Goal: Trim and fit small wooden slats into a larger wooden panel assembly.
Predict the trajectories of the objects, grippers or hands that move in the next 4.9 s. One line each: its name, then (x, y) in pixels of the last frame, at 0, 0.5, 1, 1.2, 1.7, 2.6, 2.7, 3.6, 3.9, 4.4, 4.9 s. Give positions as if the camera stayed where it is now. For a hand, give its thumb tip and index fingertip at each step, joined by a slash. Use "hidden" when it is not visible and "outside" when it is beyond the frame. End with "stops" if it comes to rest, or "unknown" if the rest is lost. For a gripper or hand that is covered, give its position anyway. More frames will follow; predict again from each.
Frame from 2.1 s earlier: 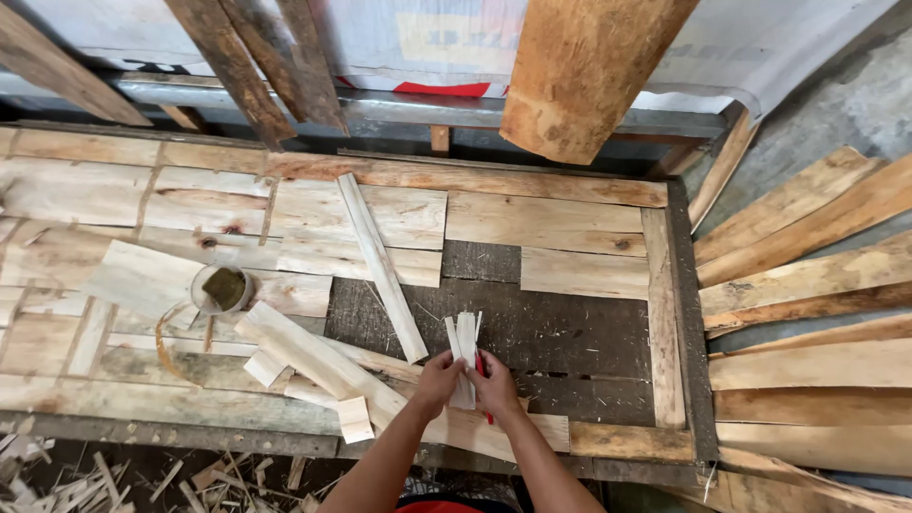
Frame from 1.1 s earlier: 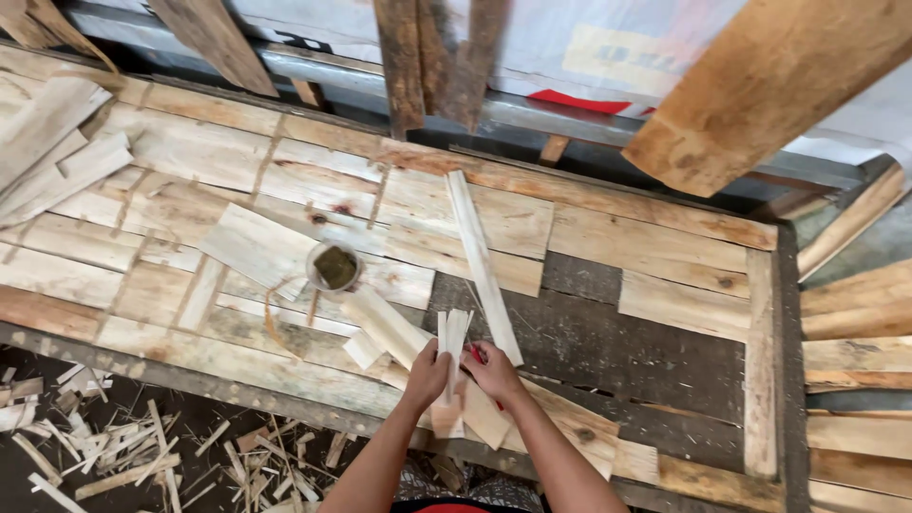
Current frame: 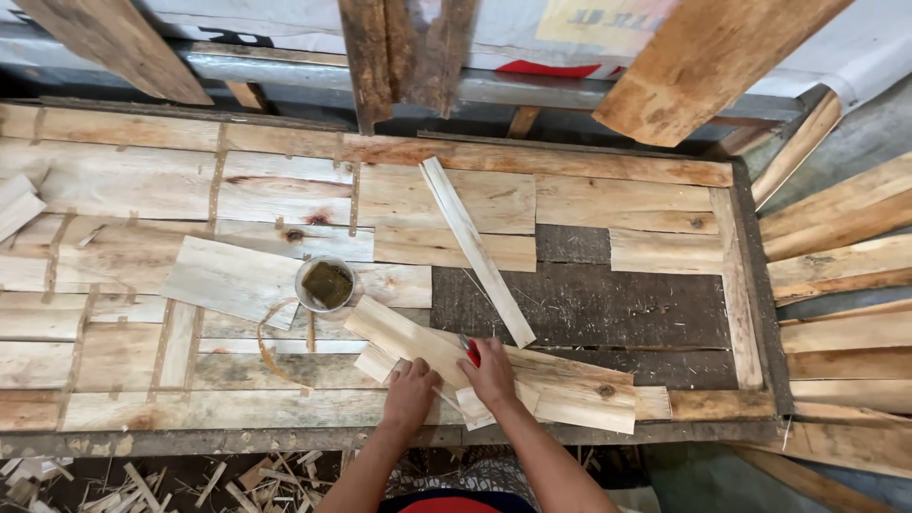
red utility knife: (472, 352) (473, 349) (455, 352) (455, 350) (431, 342) (286, 318) (286, 318) (406, 287) (493, 310) (580, 335) (593, 336)
wide pale rectangular veneer slat: (234, 281) (234, 281) (234, 281) (234, 281) (234, 281) (234, 281) (234, 281) (364, 233) (441, 269) (518, 289) (530, 296)
left hand: (430, 389)/(439, 379) (437, 387)/(435, 383) (429, 365)/(423, 362) (422, 358)/(416, 354) (369, 342)/(364, 337) (228, 320)/(214, 322) (227, 318)/(206, 327) (332, 248)/(330, 245) (415, 279)/(415, 267) (475, 307)/(470, 299) (485, 311)/(482, 304)
right hand: (458, 361)/(471, 340) (462, 357)/(475, 337) (443, 375)/(455, 341) (446, 377)/(457, 341) (422, 339)/(423, 328) (262, 311)/(262, 301) (262, 311)/(263, 299) (431, 238)/(408, 252) (494, 282)/(503, 266) (575, 310)/(577, 301) (590, 311)/(586, 308)

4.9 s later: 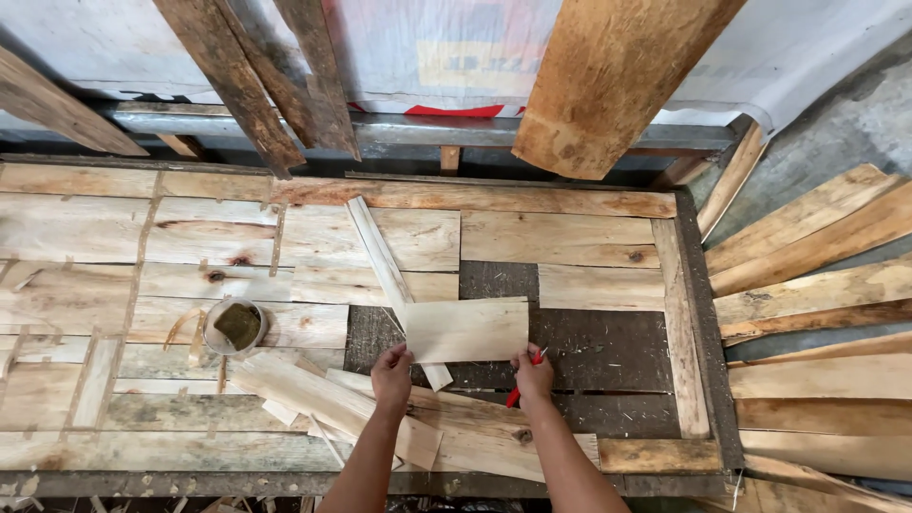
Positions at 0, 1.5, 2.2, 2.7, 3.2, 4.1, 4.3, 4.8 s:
red utility knife: (524, 375) (544, 334) (571, 344) (579, 313) (581, 325) (578, 325) (581, 321) (579, 315)
wide pale rectangular veneer slat: (467, 331) (504, 355) (496, 326) (512, 302) (520, 298) (518, 301) (520, 296) (519, 287)
left hand: (408, 351)/(406, 342) (430, 312)/(428, 319) (443, 320)/(440, 316) (462, 292)/(455, 278) (451, 297)/(454, 275) (454, 296)/(454, 271) (458, 291)/(458, 261) (464, 283)/(464, 261)
right hand: (521, 348)/(519, 344) (526, 327)/(523, 322) (561, 323)/(561, 321) (565, 302)/(570, 297) (577, 299)/(576, 294) (576, 300)/(574, 298) (577, 296)/(575, 293) (575, 289)/(575, 287)

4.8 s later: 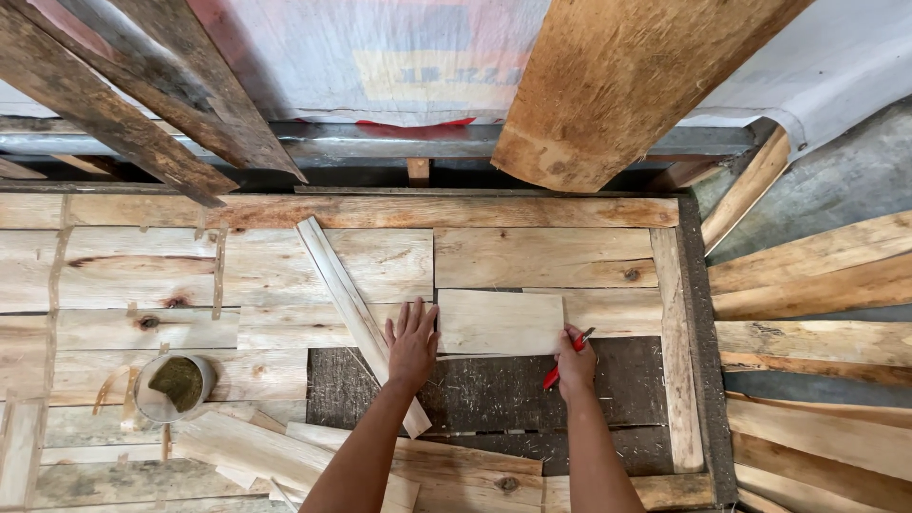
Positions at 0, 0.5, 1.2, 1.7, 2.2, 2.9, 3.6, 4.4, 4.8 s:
red utility knife: (566, 359) (565, 356) (566, 350) (568, 329) (565, 326) (527, 305) (559, 314) stops
left hand: (435, 332)/(434, 305) (434, 332)/(436, 305) (438, 334)/(439, 308) (437, 335)/(439, 309) (438, 336)/(440, 310) (437, 336)/(438, 310) (436, 336)/(437, 311) (451, 353)/(438, 309) (451, 351)/(438, 310)
right hand: (562, 331)/(561, 325) (561, 328)/(560, 323) (559, 326)/(561, 320) (551, 318)/(562, 315) (550, 319)/(568, 314) (515, 304)/(529, 288) (547, 305)/(560, 305) stops

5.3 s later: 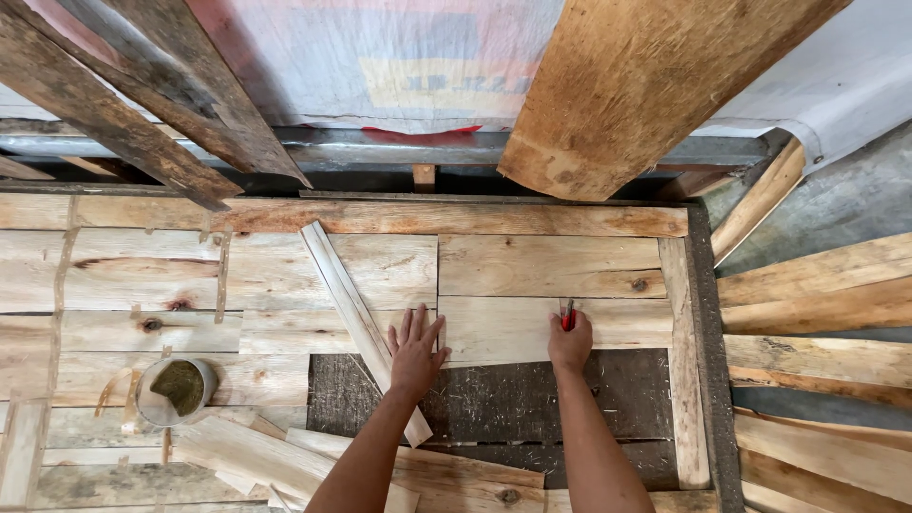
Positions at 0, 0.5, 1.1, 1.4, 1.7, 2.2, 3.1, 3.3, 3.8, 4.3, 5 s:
red utility knife: (567, 319) (567, 320) (568, 320) (565, 317) (571, 329) (574, 329) (467, 356) (466, 357) (462, 355) stops
left hand: (450, 349)/(442, 316) (448, 350)/(448, 313) (440, 346)/(447, 315) (442, 345)/(447, 318) (442, 345)/(446, 316) (442, 344)/(446, 315) (420, 343)/(448, 314) (420, 340)/(447, 315) (414, 344)/(447, 315) (415, 342)/(447, 315) (431, 343)/(448, 316)
right hand: (551, 313)/(563, 312) (552, 313)/(562, 311) (551, 314)/(564, 313) (549, 313)/(563, 312) (562, 309)/(564, 311) (585, 305)/(578, 308) (473, 365)/(467, 349) (472, 367)/(466, 351) stops

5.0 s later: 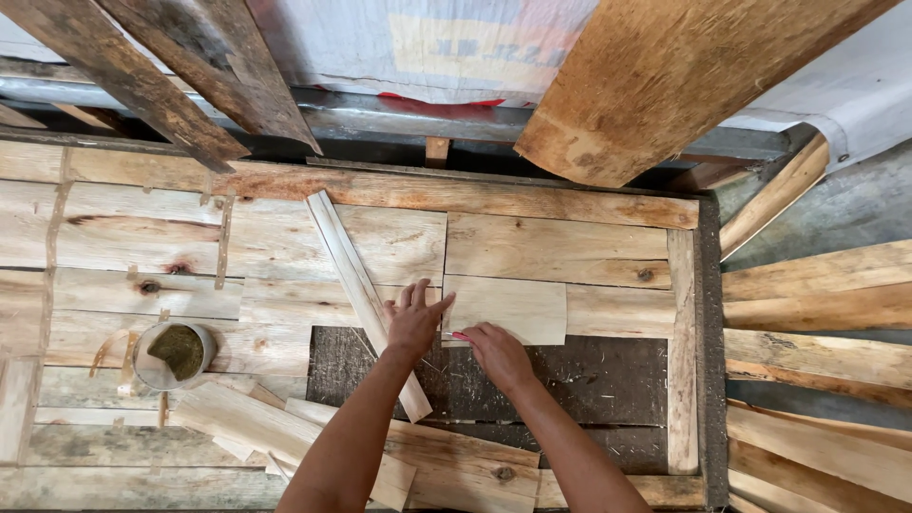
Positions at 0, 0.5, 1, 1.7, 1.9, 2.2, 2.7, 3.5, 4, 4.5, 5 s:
red utility knife: (463, 336) (463, 336) (462, 336) (461, 334) (460, 334) (459, 334) (460, 334) (465, 335) (466, 335) (468, 333) (494, 335)
right hand: (472, 346)/(465, 333) (474, 346)/(466, 332) (473, 348)/(464, 333) (474, 346)/(464, 329) (475, 343)/(465, 327) (476, 342)/(464, 328) (473, 342)/(465, 326) (483, 341)/(470, 326) (482, 341)/(472, 327) (488, 341)/(475, 326) (509, 340)/(498, 328)

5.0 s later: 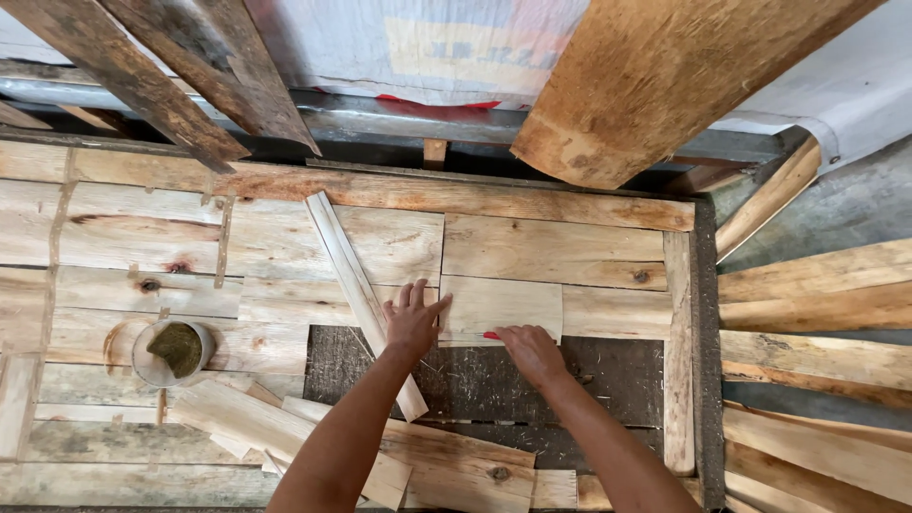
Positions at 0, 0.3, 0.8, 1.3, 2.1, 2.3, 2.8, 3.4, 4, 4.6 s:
red utility knife: (492, 335) (499, 335) (520, 336) (535, 336) (568, 338) (588, 340) (578, 340) (573, 336) (569, 330) (570, 320)
right hand: (507, 340)/(496, 328) (515, 341)/(505, 328) (538, 344)/(526, 329) (551, 346)/(540, 330) (586, 346)/(573, 332) (614, 349)/(595, 335) (562, 342)/(568, 340) (558, 333)/(566, 328) (555, 330)/(563, 326) (553, 317)/(564, 317)

